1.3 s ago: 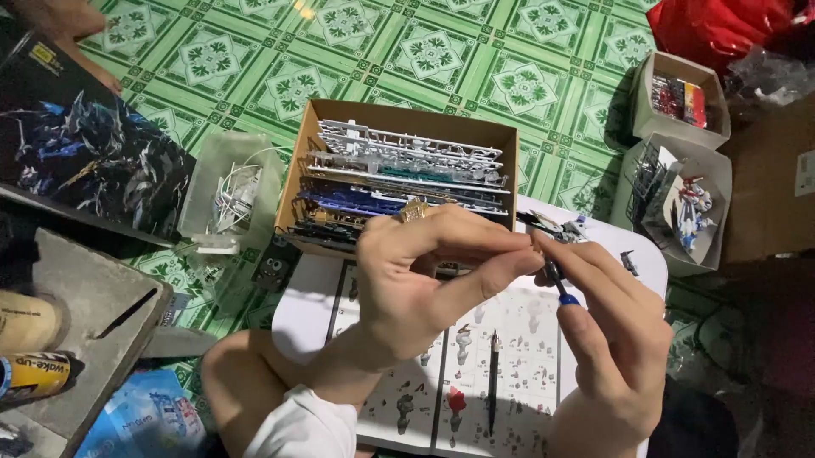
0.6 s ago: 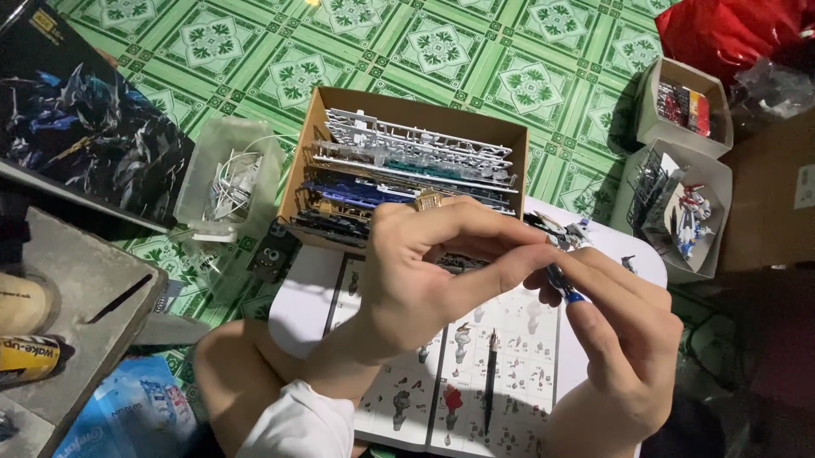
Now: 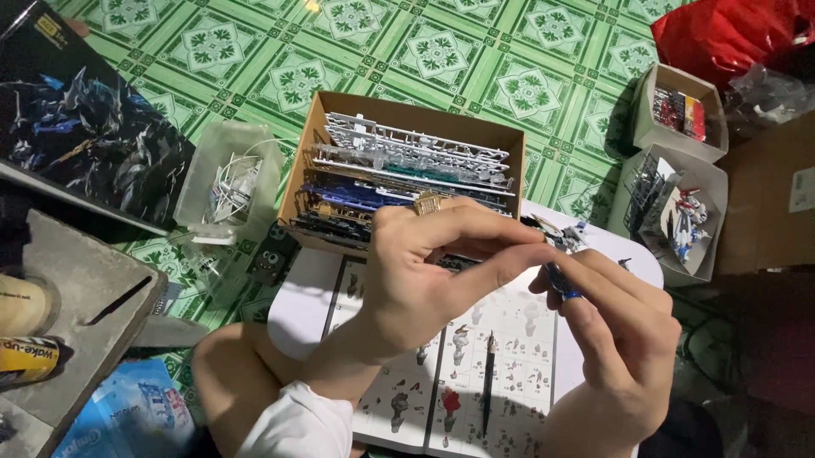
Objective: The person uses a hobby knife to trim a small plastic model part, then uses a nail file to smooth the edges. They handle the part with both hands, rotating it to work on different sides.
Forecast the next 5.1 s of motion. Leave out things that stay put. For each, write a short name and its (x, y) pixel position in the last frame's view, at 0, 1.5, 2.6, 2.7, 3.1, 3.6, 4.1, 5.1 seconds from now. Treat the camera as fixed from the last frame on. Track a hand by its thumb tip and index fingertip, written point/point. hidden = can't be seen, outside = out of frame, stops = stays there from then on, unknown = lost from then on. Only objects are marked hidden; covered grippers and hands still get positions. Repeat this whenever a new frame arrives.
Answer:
small gold plastic model part: hidden (549, 242) (546, 242) (546, 238) (553, 241) (596, 290) (595, 284) (516, 283)
blue-handled nippers: (562, 282) (563, 275) (561, 271) (560, 270) (589, 276) (686, 316) (686, 301) (529, 345)
left hand: (539, 257)/(542, 234) (535, 255)/(544, 228) (536, 253)/(541, 230) (534, 252)/(540, 229) (539, 257)/(541, 234) (578, 308)/(589, 295) (581, 294)/(584, 281) (492, 296)/(488, 279)
right hand: (574, 300)/(543, 254) (579, 298)/(547, 251) (569, 291)/(548, 246) (568, 290)/(550, 249) (587, 296)/(571, 246) (597, 299)/(648, 280) (644, 295)/(652, 255) (489, 357)/(493, 326)

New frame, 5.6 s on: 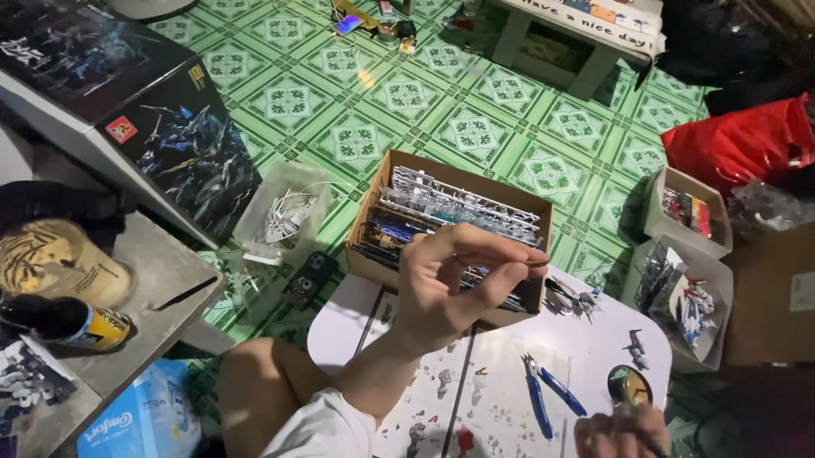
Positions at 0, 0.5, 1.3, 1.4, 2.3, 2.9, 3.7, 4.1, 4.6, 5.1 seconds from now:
small gold plastic model part: (537, 265) (540, 261) (582, 300) (585, 301) (602, 310) (601, 308) stops
black hobby knife: hidden hidden (688, 396) (689, 397) (683, 380) (670, 378) (664, 378) stops
left hand: (522, 275)/(521, 259) (530, 269)/(533, 260) (568, 303)/(571, 292) (571, 304)/(574, 293) (588, 313)/(591, 300) (588, 317)/(590, 301) stops
right hand: (634, 427)/(623, 426) (641, 427)/(648, 445) (642, 358)/(623, 334) (645, 363)/(624, 337) (637, 356)/(634, 336) (626, 353)/(621, 333) (622, 350)/(614, 329) (620, 349)/(611, 330) (615, 351)/(608, 329) (611, 353)/(605, 331)

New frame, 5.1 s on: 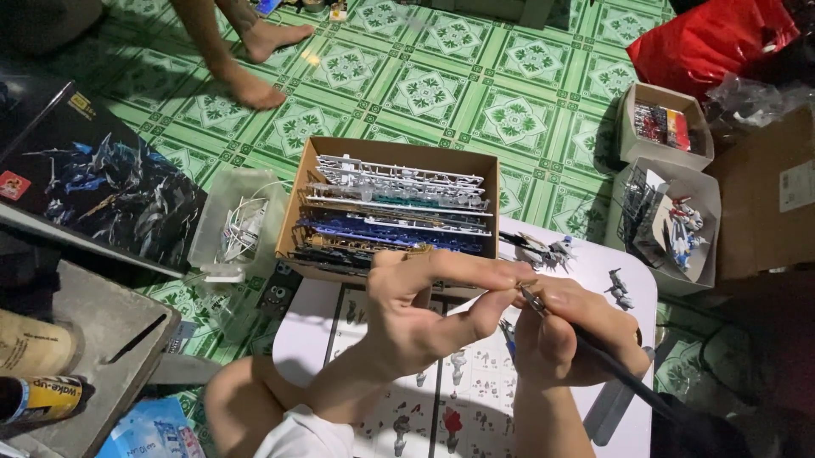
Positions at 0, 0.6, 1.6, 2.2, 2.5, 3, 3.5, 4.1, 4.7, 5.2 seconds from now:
small gold plastic model part: (523, 285) (547, 303) (546, 303) (536, 296) (540, 300) (534, 302) (532, 303) (530, 304) (530, 305) (544, 303)
black hobby knife: (602, 358) (638, 360) (644, 359) (615, 384) (610, 380) (600, 378) (600, 380) (601, 382) (604, 385) (626, 372)
left hand: (513, 296)/(510, 283) (513, 321)/(529, 304) (526, 314)/(530, 296) (507, 313)/(521, 290) (516, 313)/(525, 292) (509, 311)/(521, 290) (514, 307)/(520, 286) (509, 303)/(517, 289) (510, 305)/(517, 290) (487, 311)/(525, 306)
right hand: (559, 327)/(555, 299) (573, 329)/(599, 298) (556, 302)/(591, 289) (587, 345)/(589, 323) (578, 336)/(583, 319) (564, 336)/(571, 318) (561, 331)/(572, 311) (555, 331)/(563, 308) (553, 330)/(560, 308) (568, 326)/(590, 297)

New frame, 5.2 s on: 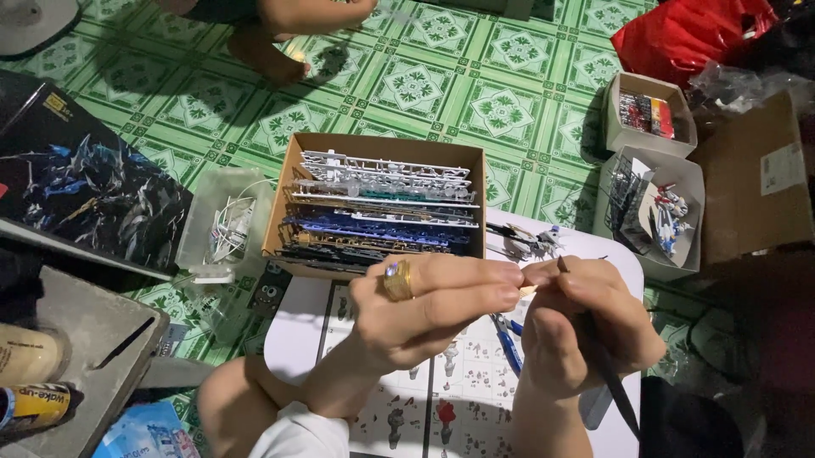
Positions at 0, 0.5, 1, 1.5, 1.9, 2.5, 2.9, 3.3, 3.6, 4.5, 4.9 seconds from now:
small gold plastic model part: (526, 290) (528, 294) (527, 300) (501, 271) hidden hidden hidden hidden hidden (456, 398) (444, 389)
black hobby knife: (600, 352) (606, 353) (609, 369) (621, 375) (630, 378) (535, 417) (517, 431) (460, 414) stops
dark gray nail file: (590, 405) (590, 405) (590, 405) (590, 405) (590, 405) (590, 405) (590, 405) (590, 405) (590, 405) (603, 370) (607, 385)
left hand: (469, 300)/(507, 293) (497, 312)/(518, 302) (500, 319)/(506, 302) (462, 288)/(470, 275) (540, 349)/(547, 311) (550, 378)/(530, 362) (460, 382)/(465, 371) (422, 372)/(427, 370) (406, 371)/(408, 370) (452, 402)/(451, 393) (434, 385)/(438, 382)
right hand: (550, 313)/(572, 283) (560, 298)/(574, 283) (590, 323)/(588, 279) (645, 356)/(644, 321) (569, 337)/(577, 323) (501, 367)/(510, 393) (468, 377)/(466, 373) (472, 374)/(462, 360) (512, 367)/(532, 320) (595, 370)/(614, 364) (622, 376)/(626, 361)

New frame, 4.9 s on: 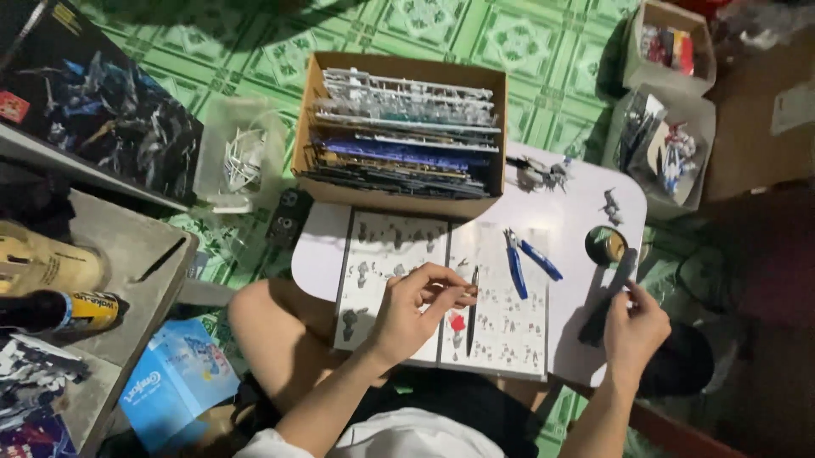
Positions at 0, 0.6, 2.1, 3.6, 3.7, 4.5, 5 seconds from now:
small gold plastic model part: (470, 291) hidden (502, 286) (511, 278) (519, 273) (507, 308) (501, 302)
dark gray nail file: (611, 294) (599, 271) (555, 323) (562, 320) (588, 306) (627, 323) (612, 317)
left hand: (461, 289)/(464, 286) (457, 285)/(461, 279) (491, 297)/(494, 289) (500, 287)/(507, 275) (502, 287)/(508, 268) (492, 318)/(497, 299) (487, 315)/(493, 292)
right hand: (620, 297)/(625, 284) (562, 244)/(569, 223) (526, 310)/(529, 298) (532, 297)/(543, 287) (571, 302)/(590, 285) (571, 323)/(547, 300) (565, 314)/(530, 300)

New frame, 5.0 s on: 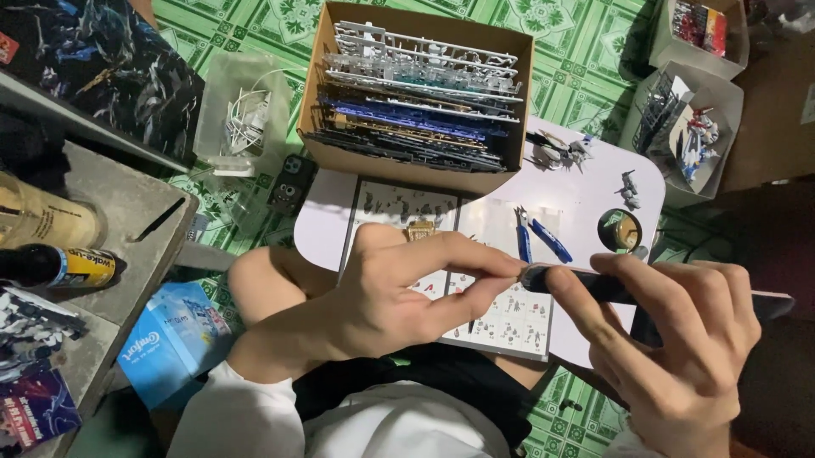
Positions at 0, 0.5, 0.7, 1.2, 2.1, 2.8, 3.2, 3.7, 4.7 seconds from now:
small gold plastic model part: (522, 272) (516, 265) (517, 265) (516, 267) (520, 266) (530, 278) (532, 282) (528, 286) (518, 302)
dark gray nail file: (655, 291) (652, 286) (657, 286) (649, 285) (633, 275) (656, 324) (627, 303) (620, 339) (596, 374)
left hand: (505, 285)/(514, 261) (500, 278)/(507, 254) (498, 277)/(506, 253) (503, 280)/(510, 256) (500, 282)/(512, 255) (506, 293)/(518, 273) (507, 296)/(530, 281) (506, 291)/(516, 274) (509, 308)/(510, 295)
right hand: (586, 290)/(549, 273) (595, 282)/(548, 265) (619, 293)/(568, 263) (604, 289)/(549, 265) (584, 270)/(569, 264) (565, 278)/(548, 269) (537, 283)/(519, 290) (543, 305)/(517, 281) (526, 307)/(527, 292)

